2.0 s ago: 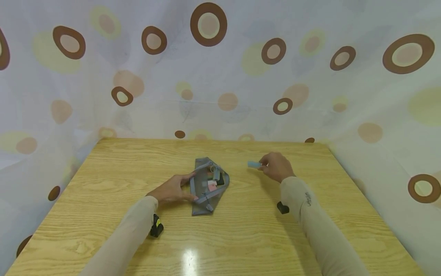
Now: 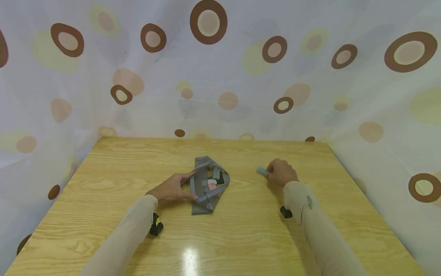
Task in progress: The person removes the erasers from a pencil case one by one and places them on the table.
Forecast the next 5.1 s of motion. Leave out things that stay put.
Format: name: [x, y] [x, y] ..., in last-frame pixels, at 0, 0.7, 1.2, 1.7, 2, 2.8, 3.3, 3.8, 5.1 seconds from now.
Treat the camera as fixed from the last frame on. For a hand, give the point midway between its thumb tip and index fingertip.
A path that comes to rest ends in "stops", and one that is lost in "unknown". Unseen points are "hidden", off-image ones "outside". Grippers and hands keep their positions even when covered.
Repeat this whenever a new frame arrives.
grey eraser: [216, 174] [216, 174] [216, 174] [216, 174] [216, 173] [217, 173] [219, 173] [228, 168] [264, 177]
right hand: [269, 173] [250, 161] [227, 170] [222, 177] [222, 179] [223, 177] [226, 175] [236, 170] [268, 177]

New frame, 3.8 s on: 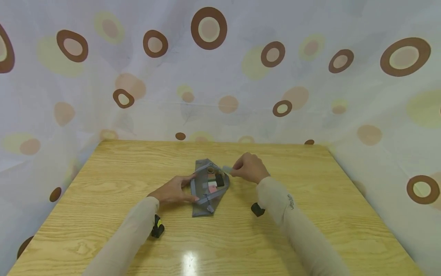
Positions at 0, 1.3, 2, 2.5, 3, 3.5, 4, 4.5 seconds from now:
grey eraser: [228, 170] [263, 179] stops
right hand: [236, 172] [268, 179] [269, 182] [270, 183] [270, 184] [262, 170] [237, 174] [229, 182]

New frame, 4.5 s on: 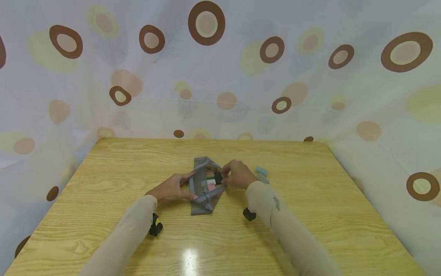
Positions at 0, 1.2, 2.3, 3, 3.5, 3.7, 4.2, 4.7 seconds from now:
black eraser: [218, 178] [218, 178] [219, 178] [222, 178] [230, 169] [237, 167] [256, 165] [270, 170]
right hand: [227, 180] [225, 177] [225, 177] [227, 176] [236, 170] [242, 167] [261, 166] [274, 170]

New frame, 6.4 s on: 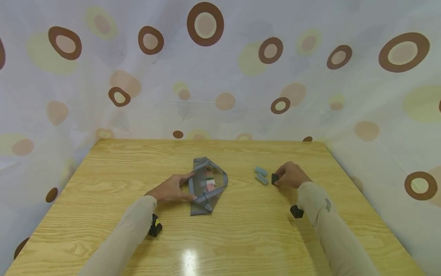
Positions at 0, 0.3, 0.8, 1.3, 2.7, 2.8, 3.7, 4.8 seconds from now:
right hand: [278, 178] [277, 178] [278, 178] [276, 171] [218, 181] stops

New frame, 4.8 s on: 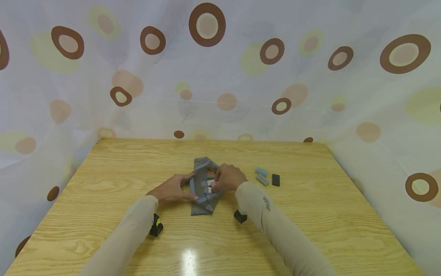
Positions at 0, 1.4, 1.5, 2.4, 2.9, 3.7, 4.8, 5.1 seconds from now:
pink eraser: [214, 185] [227, 164] [230, 164] [246, 173] [247, 175] [246, 176] hidden hidden
right hand: [219, 184] [232, 164] [235, 164] [251, 170] [251, 173] [250, 176] [234, 172] [225, 178]

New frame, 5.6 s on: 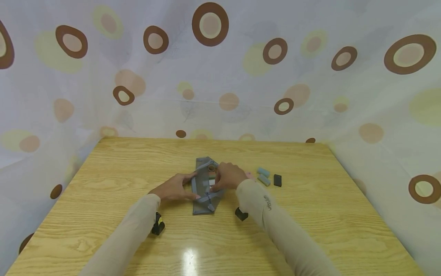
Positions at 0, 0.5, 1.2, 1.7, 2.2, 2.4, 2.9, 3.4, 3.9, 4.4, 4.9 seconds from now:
white eraser: [212, 189] [212, 189] [214, 189] [215, 190] [215, 188] [215, 187] [223, 178] [236, 175] [250, 181] [254, 187] [255, 188]
right hand: [219, 188] [219, 189] [223, 188] [224, 189] [224, 187] [224, 184] [232, 176] [245, 174] [257, 180] [262, 186] [263, 189]

